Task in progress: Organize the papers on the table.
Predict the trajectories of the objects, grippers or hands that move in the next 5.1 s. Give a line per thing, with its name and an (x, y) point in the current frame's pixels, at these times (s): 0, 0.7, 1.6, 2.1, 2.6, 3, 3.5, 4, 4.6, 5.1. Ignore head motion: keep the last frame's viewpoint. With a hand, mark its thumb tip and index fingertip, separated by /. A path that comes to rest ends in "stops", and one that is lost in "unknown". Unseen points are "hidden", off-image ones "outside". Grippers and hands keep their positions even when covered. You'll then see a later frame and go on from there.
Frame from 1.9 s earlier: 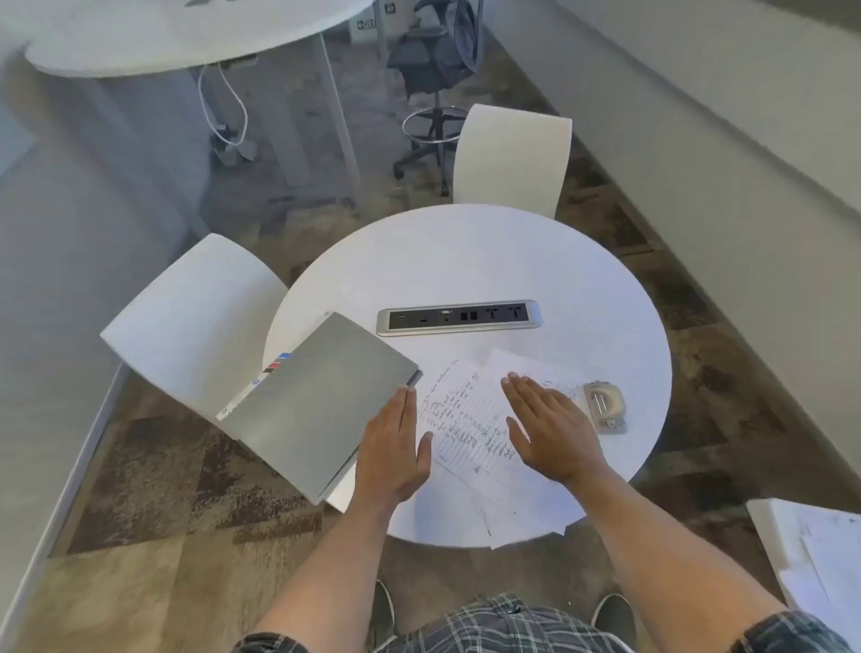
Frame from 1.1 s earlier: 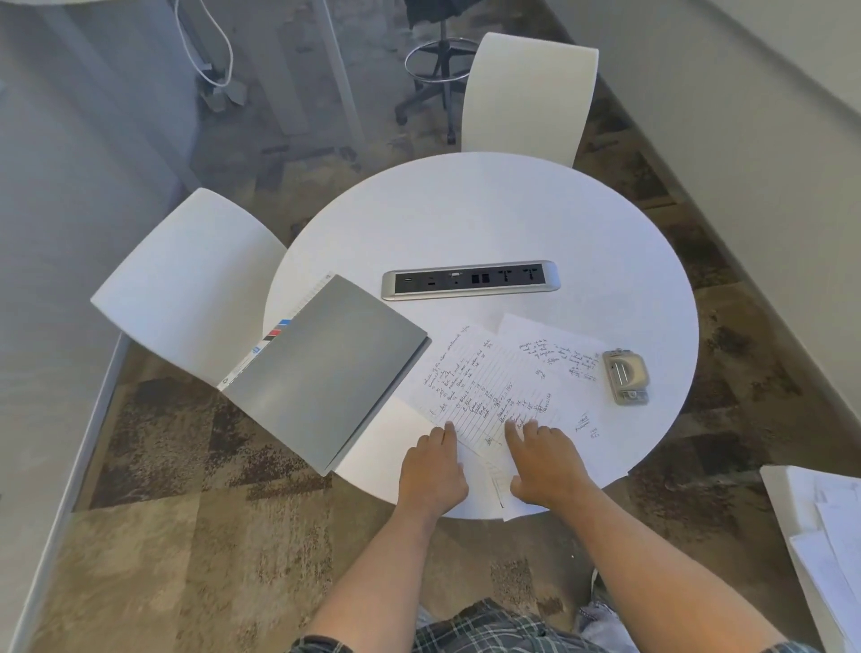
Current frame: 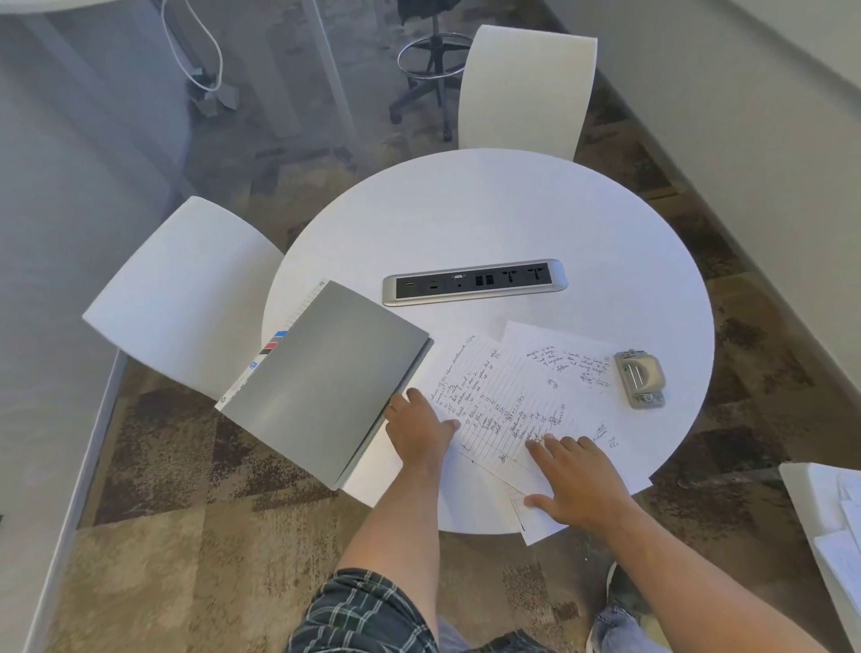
handwritten lined paper stack: (487, 411) (500, 394) (495, 437) (488, 437) (488, 436) (494, 423) (517, 420) (571, 429) (585, 445) (566, 423)
handwritten paper sheet: (541, 411) (541, 411) (558, 381) (556, 383) (555, 383) (580, 403) hidden hidden hidden hidden
handwritten paper sheet: (579, 390) (579, 390) (579, 390) (579, 390) (579, 390) (579, 390) (579, 390) (512, 391) (520, 376) (487, 386)
left hand: (458, 422)/(412, 401) (470, 388)/(451, 366) (451, 434)/(449, 414) (447, 435)/(445, 418) (449, 434)/(447, 419) (452, 418)/(452, 413) (459, 402)/(445, 391) (480, 435)/(465, 423) (499, 445)/(483, 432) (474, 448)/(476, 421)
right hand: (522, 494)/(529, 432) (510, 429)/(547, 373) (566, 406)/(599, 394) (563, 417)/(599, 403) (578, 411)/(591, 401) (573, 392)/(570, 389) (557, 385)/(543, 390) (600, 431)/(605, 417) (612, 448)/(617, 434) (597, 429)/(600, 419)

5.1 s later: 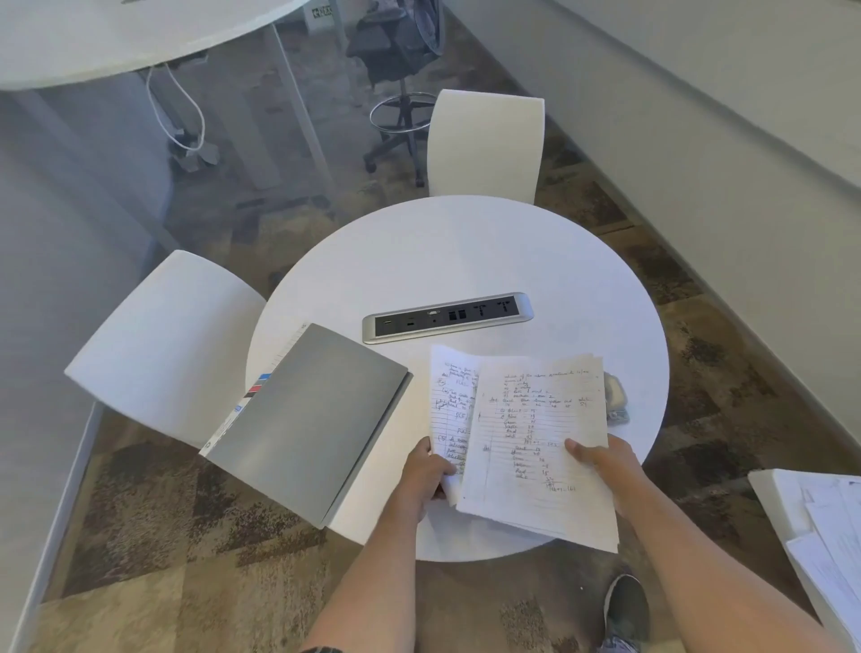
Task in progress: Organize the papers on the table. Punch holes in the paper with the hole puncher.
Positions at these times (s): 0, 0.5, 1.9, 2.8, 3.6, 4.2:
handwritten lined paper stack: (538, 444) (499, 434) (485, 394) (492, 454) (489, 456) (477, 442)
metal hole puncher: (615, 399) (615, 399) (615, 399) (615, 399) (598, 395) (550, 421)
left hand: (454, 475)/(455, 448) (436, 457)/(457, 437) (455, 424)/(452, 407) (440, 462)/(441, 457) (437, 459)/(439, 464) (423, 455)/(427, 458)
right hand: (566, 448)/(569, 438) (525, 431)/(528, 408) (516, 415)/(517, 401) (555, 431)/(559, 418) (607, 399)/(617, 395) (566, 413)/(559, 405)

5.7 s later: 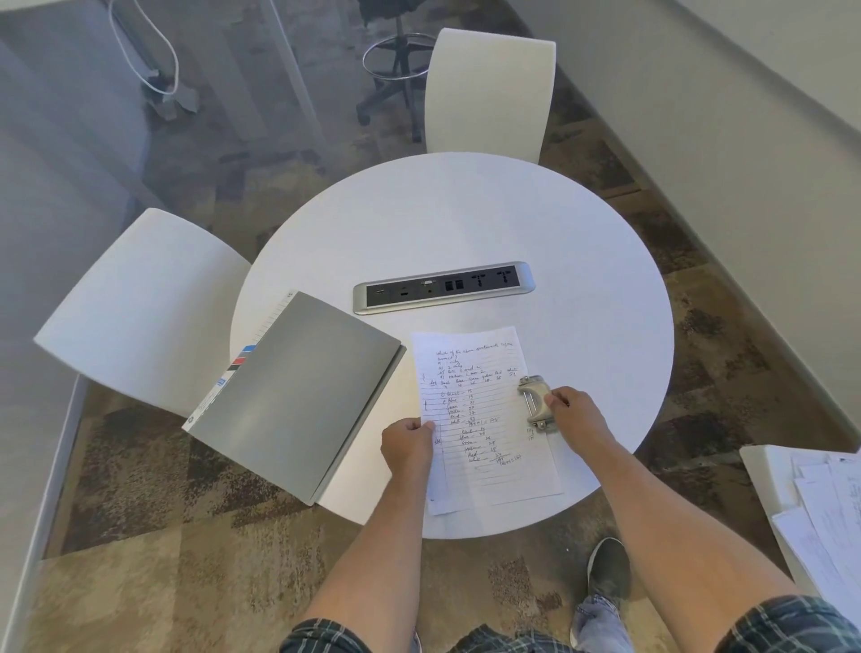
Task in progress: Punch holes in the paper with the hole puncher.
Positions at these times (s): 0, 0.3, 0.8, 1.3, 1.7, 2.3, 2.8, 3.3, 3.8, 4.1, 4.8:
metal hole puncher: (537, 404) (537, 403) (538, 404) (537, 402) (535, 403) (534, 399) (533, 399) (531, 399) (529, 397) (539, 398) (585, 373)
right hand: (552, 399)/(549, 413) (552, 400)/(558, 418) (552, 399)/(561, 417) (552, 398)/(561, 415) (548, 396)/(548, 411) (540, 392)/(553, 411) (541, 392)/(556, 409) (535, 394)/(567, 410) (537, 403)/(544, 413) (550, 401)/(558, 410) (603, 376)/(605, 381)

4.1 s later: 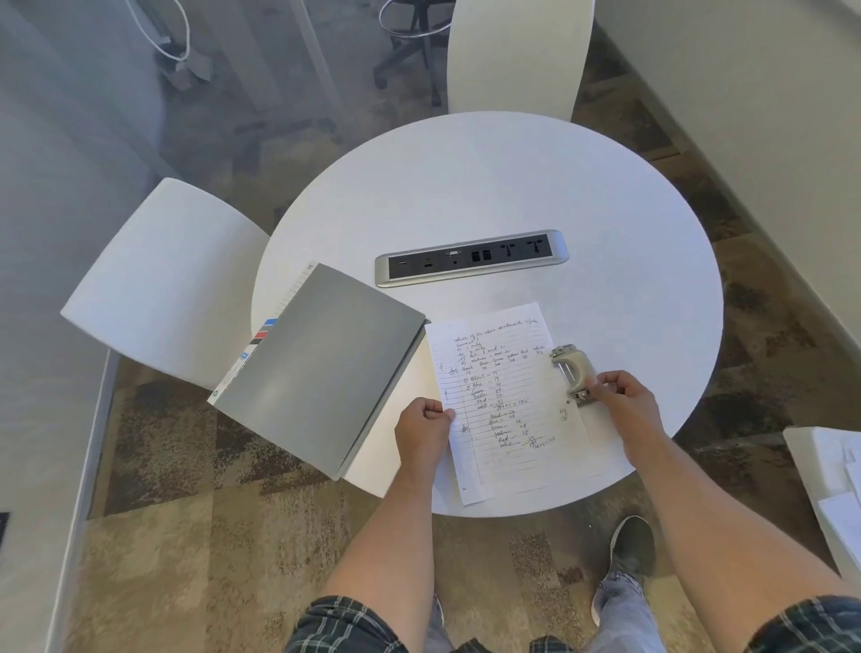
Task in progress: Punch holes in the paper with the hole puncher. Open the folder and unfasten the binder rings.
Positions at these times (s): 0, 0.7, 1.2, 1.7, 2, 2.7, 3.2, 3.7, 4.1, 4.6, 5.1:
handwritten lined paper stack: (504, 401) (512, 401) (540, 389) (544, 380) stops
metal hole puncher: (574, 374) (625, 349) (636, 342) stops
left hand: (451, 414)/(444, 415) (458, 407)/(450, 410) (487, 392)/(478, 392) (438, 382)/(433, 380) (396, 397)/(363, 362) (381, 394)/(382, 354) (390, 383)/(382, 344) (398, 374)/(388, 342) (396, 357)/(353, 330) (339, 342)/(277, 324) (342, 364)/(280, 324)
right hand: (586, 378)/(594, 387) (644, 352)/(647, 357) (654, 345)/(663, 350) (495, 395)/(486, 363) (486, 408)/(481, 384) (430, 403)/(422, 374) (415, 412)/(409, 365) (413, 414)/(412, 359) (394, 386)/(398, 356) (388, 370)/(405, 343) (390, 368)/(416, 338)

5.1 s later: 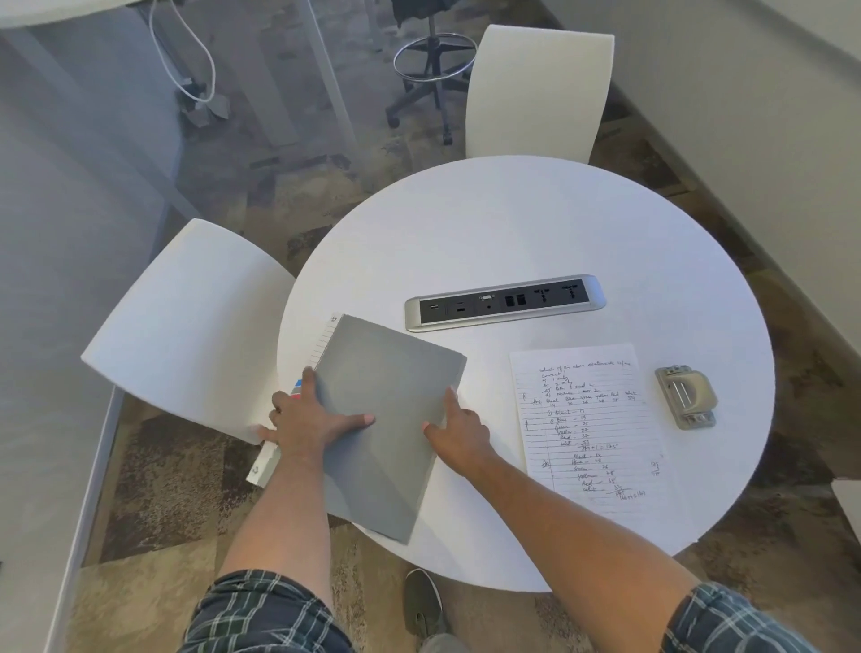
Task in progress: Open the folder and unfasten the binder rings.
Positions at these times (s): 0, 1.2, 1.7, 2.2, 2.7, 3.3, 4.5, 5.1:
gray ring binder folder: (371, 423) (412, 430) (401, 434) (358, 449) (363, 447) (363, 445) (373, 453) (369, 455)
left hand: (378, 418)/(311, 372) (351, 414)/(334, 406) (372, 497)/(352, 465) (235, 523)/(131, 570) (358, 469)/(346, 427) (374, 478)/(374, 458) (388, 491)/(375, 481) (430, 464)/(405, 450)
right hand: (428, 422)/(452, 388) (461, 394)/(448, 402) (414, 446)/(411, 417) (446, 494)/(431, 436) (445, 499)/(435, 441) (408, 512)/(379, 448) (406, 489)/(393, 473) (521, 433)/(524, 403)

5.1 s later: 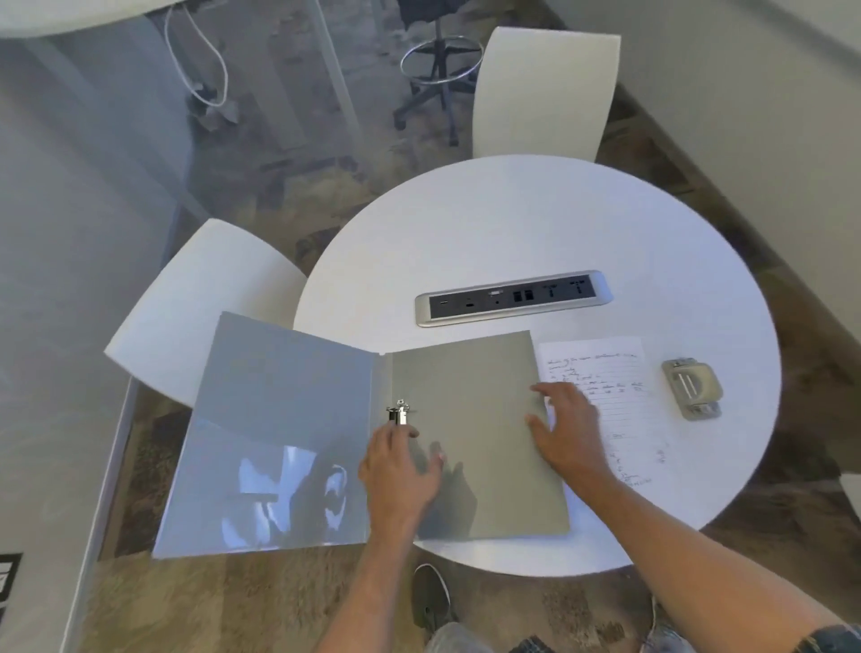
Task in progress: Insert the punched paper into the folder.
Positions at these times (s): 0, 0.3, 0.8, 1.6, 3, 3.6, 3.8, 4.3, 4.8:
handwritten lined paper stack: (609, 417) (609, 417) (603, 429) (609, 435) (470, 426) (485, 430) (487, 440) (467, 444) (463, 441)
gray ring binder folder: (382, 444) (385, 446) (387, 446) (388, 446) (362, 454) stops
left hand: (441, 453)/(417, 439) (533, 469)/(521, 432) (540, 497)/(524, 439) (540, 495)/(526, 436) (437, 401)/(454, 397) (479, 421)/(473, 417) (422, 422)/(414, 416) (408, 411)/(407, 414) (406, 406)/(400, 411)
right hand: (530, 423)/(532, 394) (612, 436)/(665, 426) (614, 461)/(684, 449) (624, 422)/(657, 446) (494, 428)/(516, 386) (499, 413)/(493, 393) (502, 416)/(497, 398) (500, 427)/(496, 416) (501, 421)/(502, 427)

